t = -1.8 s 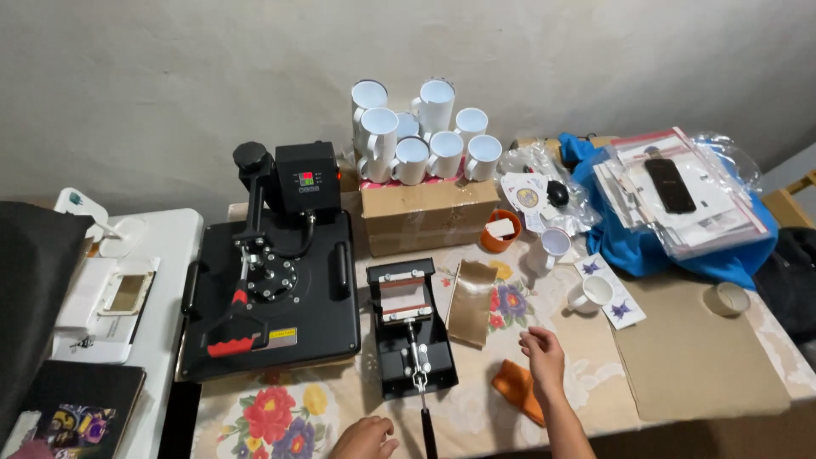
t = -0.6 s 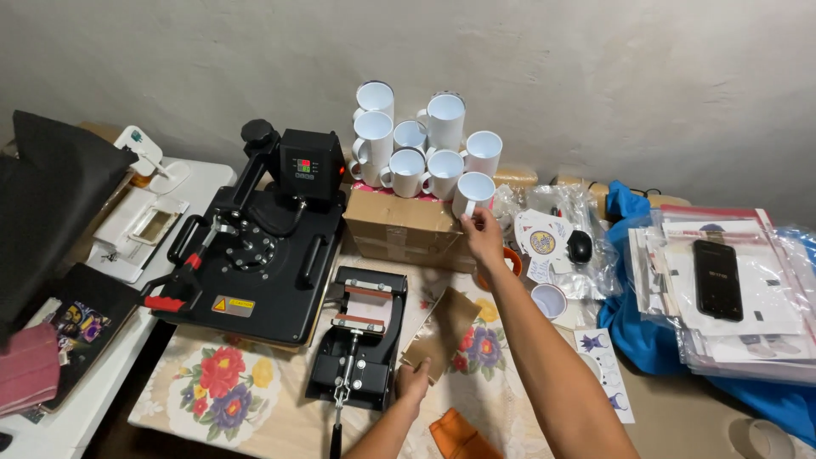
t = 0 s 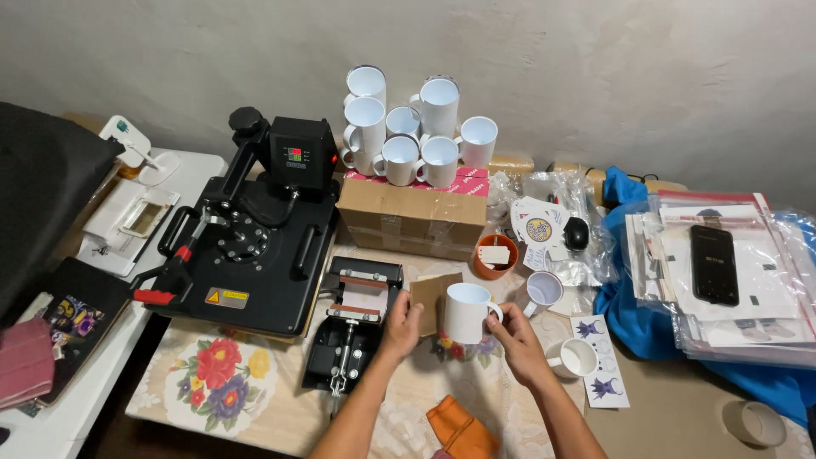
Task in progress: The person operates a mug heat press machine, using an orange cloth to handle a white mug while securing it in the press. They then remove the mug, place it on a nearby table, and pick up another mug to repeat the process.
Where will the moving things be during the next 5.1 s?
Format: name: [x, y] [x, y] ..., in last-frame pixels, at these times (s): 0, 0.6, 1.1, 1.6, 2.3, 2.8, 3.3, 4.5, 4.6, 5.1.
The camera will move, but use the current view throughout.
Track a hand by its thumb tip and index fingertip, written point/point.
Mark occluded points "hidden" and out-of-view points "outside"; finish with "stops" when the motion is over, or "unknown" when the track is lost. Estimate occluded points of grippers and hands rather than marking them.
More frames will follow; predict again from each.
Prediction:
white ceramic mug: [467, 312] [449, 327] [447, 308] [441, 319] [381, 365] [320, 390] [304, 395] [304, 389] [305, 389] [317, 384]
brown heat-transfer wrap sheet: [432, 303] [412, 314] [425, 320] [415, 331] [378, 391] [305, 418] [276, 412] [304, 387] [306, 387] [313, 379]
left hand: [420, 305]/[419, 308] [381, 310]/[390, 296] [431, 334]/[425, 338] [414, 342]/[423, 334] [376, 382]/[387, 320] [335, 405]/[354, 358] [308, 386]/[362, 348] [304, 366]/[375, 341] [308, 370]/[373, 341] [315, 384]/[373, 341]
right hand: [491, 316]/[491, 319] [475, 324]/[471, 319] [453, 327]/[458, 323] [449, 343]/[458, 343] [417, 380]/[420, 369] [354, 395]/[362, 390] outside/[321, 404] [340, 433]/[340, 425] [341, 433]/[341, 428] [332, 440]/[349, 404]

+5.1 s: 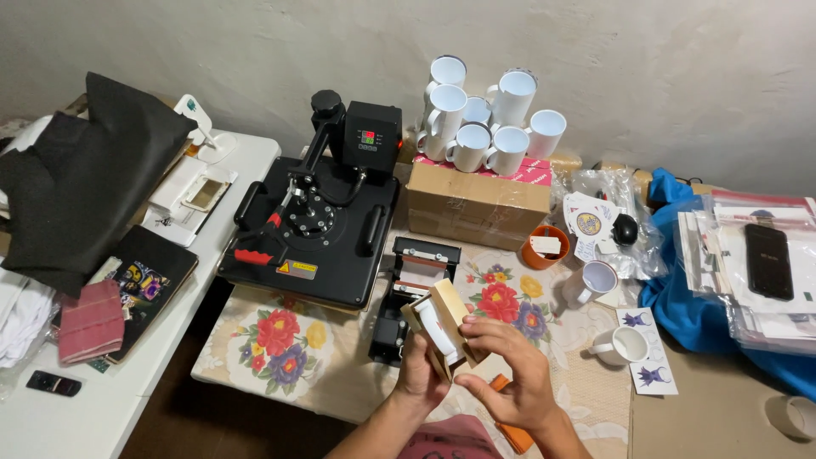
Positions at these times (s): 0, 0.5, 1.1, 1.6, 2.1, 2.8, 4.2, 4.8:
white ceramic mug: [439, 330] [436, 325] [439, 320] [446, 314] [468, 311] [451, 294] [473, 307] [474, 289]
brown heat-transfer wrap sheet: [447, 320] [426, 324] [426, 318] [436, 314] [469, 322] [449, 311] [466, 322] [470, 296]
left hand: [420, 337]/[461, 306] [436, 323]/[441, 307] [438, 318]/[445, 297] [457, 319]/[446, 287] [465, 320]/[452, 279] [454, 316]/[425, 264] [397, 199]/[380, 177] [417, 410]/[398, 403]
right hand: [456, 378]/[469, 349] [448, 337]/[460, 340] [448, 341]/[460, 316] [455, 346]/[472, 312] [487, 332]/[501, 324] [460, 324]/[482, 314] [465, 329]/[487, 334] [479, 305]/[489, 286]

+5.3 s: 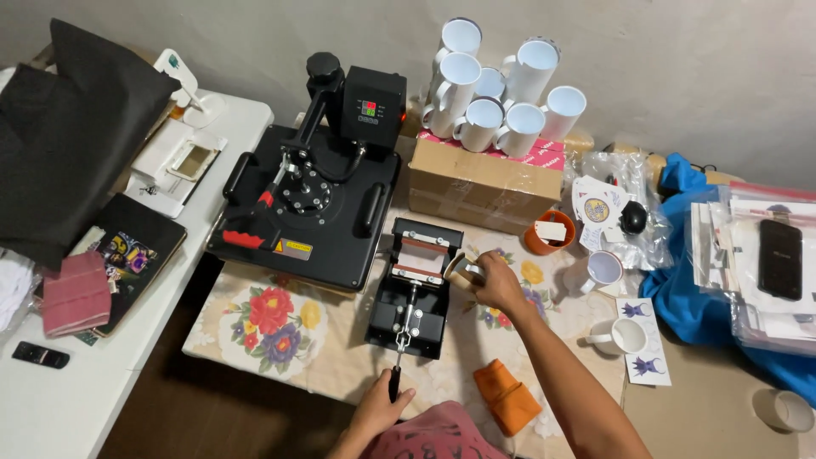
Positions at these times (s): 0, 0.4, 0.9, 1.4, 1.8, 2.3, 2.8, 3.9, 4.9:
white ceramic mug: [463, 270] [460, 268] [455, 267] [450, 265] [440, 262] [419, 256] [420, 255] [429, 249] [429, 249]
brown heat-transfer wrap sheet: [458, 273] [455, 271] [450, 267] [445, 265] [435, 262] [415, 259] [418, 258] [429, 244] [429, 244]
orange cloth: [507, 397] [507, 397] [507, 397] [507, 397] [507, 397] [507, 397] [507, 397] [499, 358] [429, 307]
black-grip mug press lever: [394, 384] [394, 381] [395, 382] [395, 383] [395, 383] [395, 385] [392, 370] [425, 269] [407, 272]
left hand: [415, 388]/[396, 385] [415, 387]/[397, 384] [414, 389]/[396, 374] [414, 391]/[397, 377] [415, 393]/[391, 367] [414, 395]/[397, 380] [402, 393]/[397, 356] [428, 270]/[426, 257] [429, 265]/[431, 259]
right hand: [478, 286]/[477, 271] [471, 282]/[470, 267] [464, 281]/[468, 269] [455, 281]/[463, 268] [444, 276]/[453, 267] [415, 263]/[421, 252] [438, 256]/[438, 245] [509, 362]/[509, 357] [387, 350]/[422, 308]

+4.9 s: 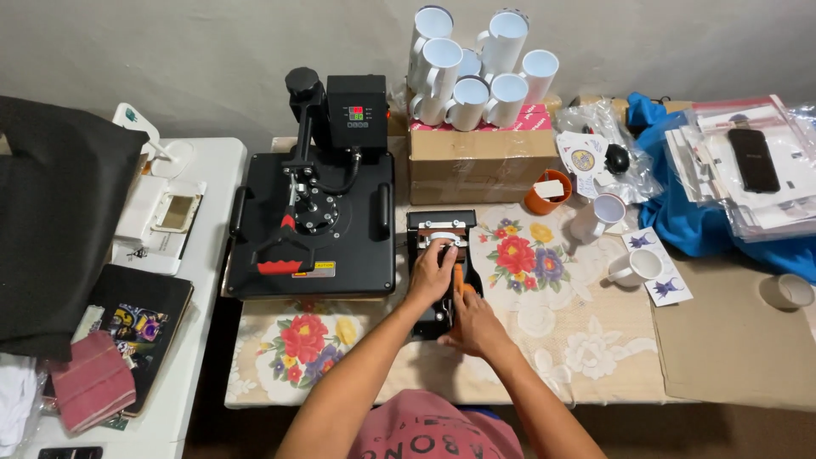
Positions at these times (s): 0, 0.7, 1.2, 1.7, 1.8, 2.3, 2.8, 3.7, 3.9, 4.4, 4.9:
orange cloth: [462, 288] [464, 317] [469, 301] [475, 309] [479, 312] [464, 318] stops
left hand: [455, 248]/[453, 242] [459, 237]/[456, 251] [456, 235]/[454, 249] [458, 235]/[456, 249] [459, 234]/[456, 248] [462, 236]/[457, 248] [460, 236]/[456, 249] [466, 243]/[454, 263] stops
right hand: [436, 340]/[456, 292] [463, 306]/[467, 299] [482, 290]/[481, 282] [487, 301]/[479, 275] [483, 319]/[476, 270] [458, 317]/[457, 300] stops

